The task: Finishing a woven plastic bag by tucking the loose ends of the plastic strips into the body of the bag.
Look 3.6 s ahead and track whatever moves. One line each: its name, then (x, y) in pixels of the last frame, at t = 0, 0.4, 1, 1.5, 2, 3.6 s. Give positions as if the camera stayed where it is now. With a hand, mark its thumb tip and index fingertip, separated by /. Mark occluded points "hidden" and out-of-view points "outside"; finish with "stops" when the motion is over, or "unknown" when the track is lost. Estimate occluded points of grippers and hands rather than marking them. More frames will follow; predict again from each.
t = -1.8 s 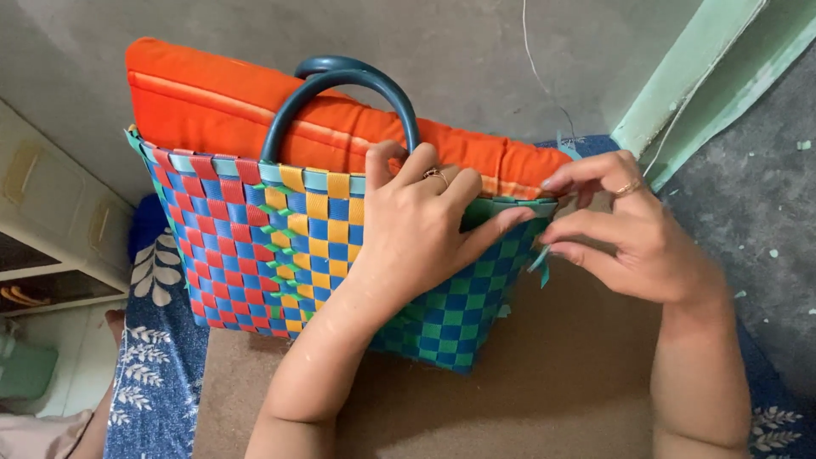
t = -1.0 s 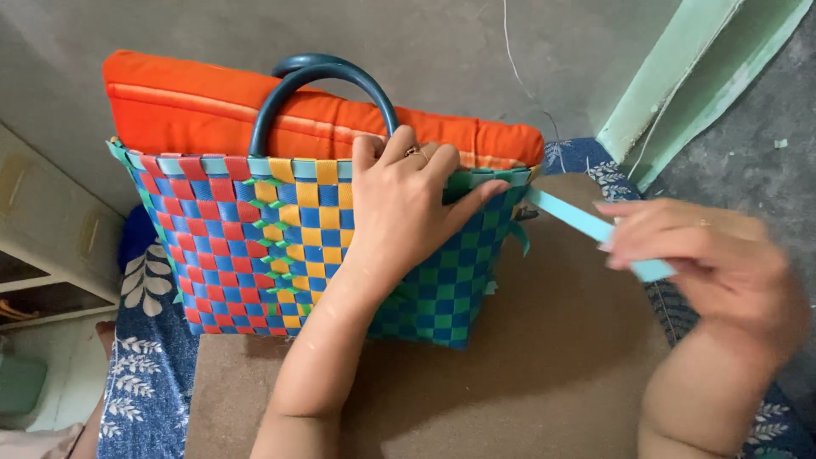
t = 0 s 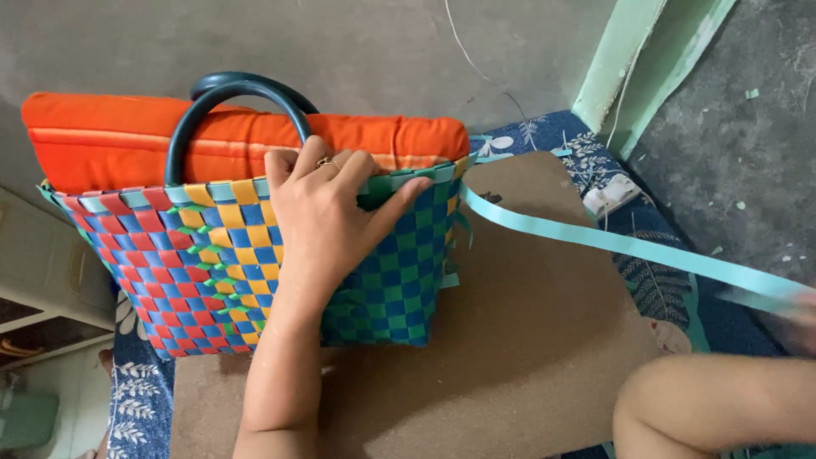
multicolored woven plastic bag with orange padding: (252, 249) (257, 251) (252, 249) (250, 248) (251, 247) (235, 251)
long light blue plastic strip: (577, 190) (605, 180) (573, 173) (583, 173) (471, 191) (578, 153)
left hand: (422, 168)/(374, 179) (422, 172)/(375, 186) (423, 171)/(375, 181) (422, 169)/(373, 182) (423, 169)/(373, 182) (376, 147)/(362, 179)

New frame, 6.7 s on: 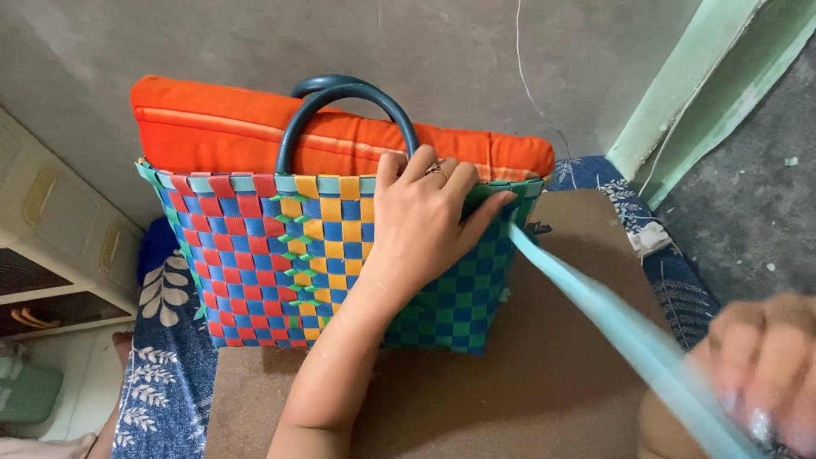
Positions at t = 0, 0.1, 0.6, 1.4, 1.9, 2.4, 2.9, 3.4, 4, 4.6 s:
long light blue plastic strip: (650, 354) (590, 354) (590, 354) (590, 354) (590, 354) (591, 299) (617, 238) (629, 222) (603, 235) (604, 189)
left hand: (507, 184)/(470, 191) (509, 182)/(471, 188) (491, 174)/(458, 199) (490, 177)/(453, 207) (500, 180)/(460, 194) (496, 195)/(476, 181) (499, 186)/(477, 157) (492, 179)/(430, 147) (495, 179)/(436, 147) (476, 175)/(444, 153)
right hand: (812, 432)/(810, 441) (747, 333)/(763, 341) (590, 185)/(581, 170) (535, 198)/(513, 181) (568, 218)/(564, 180) (649, 434)/(614, 419) (571, 267)/(526, 218) (548, 259)/(498, 214) (490, 256)/(469, 237) (536, 217)/(527, 221)

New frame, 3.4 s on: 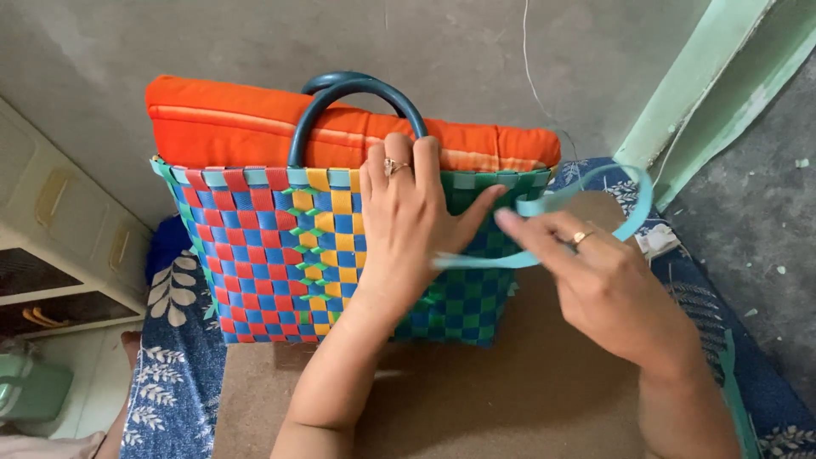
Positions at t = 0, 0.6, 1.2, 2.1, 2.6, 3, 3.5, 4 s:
long light blue plastic strip: (635, 219) (609, 232) (611, 187) (636, 210) (657, 181) (682, 232) (566, 189) (435, 315)
left hand: (497, 178)/(436, 146) (501, 178)/(441, 146) (481, 173)/(449, 151) (480, 198)/(459, 170) (470, 209)/(467, 164) (445, 221)/(465, 181) (445, 216)/(463, 163) (450, 206)/(465, 158)
right hand: (554, 257)/(504, 212) (496, 254)/(475, 235) (542, 215)/(534, 220) (542, 213)/(550, 223) (549, 221)/(554, 219) (462, 225)/(512, 231) (477, 313)/(471, 316) outside

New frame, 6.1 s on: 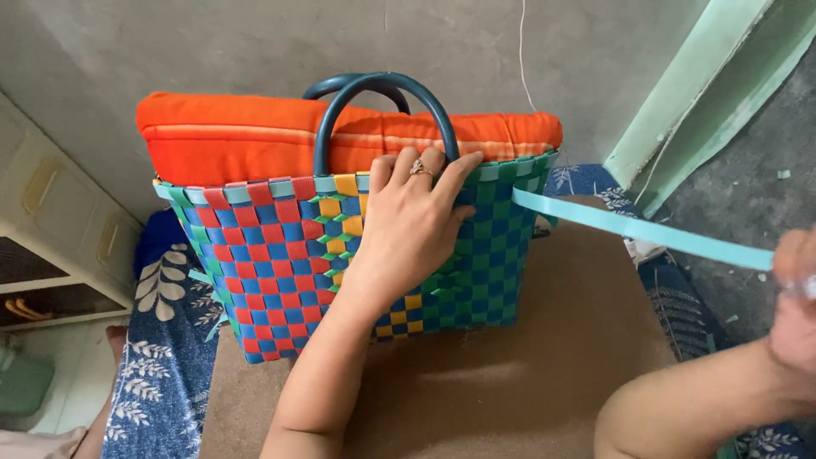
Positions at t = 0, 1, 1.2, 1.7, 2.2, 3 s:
long light blue plastic strip: (657, 235) (625, 217) (623, 213) (632, 220) (622, 224) (637, 191)
left hand: (462, 205)/(474, 149) (464, 209)/(473, 155) (465, 210)/(471, 156) (469, 224)/(474, 156) (466, 228)/(474, 161) (471, 238)/(486, 177)
right hand: (814, 288)/(814, 292) (517, 221)/(513, 211) (525, 220)/(518, 222) (535, 214)/(538, 217) (510, 203)/(523, 230) (544, 221)/(536, 217)

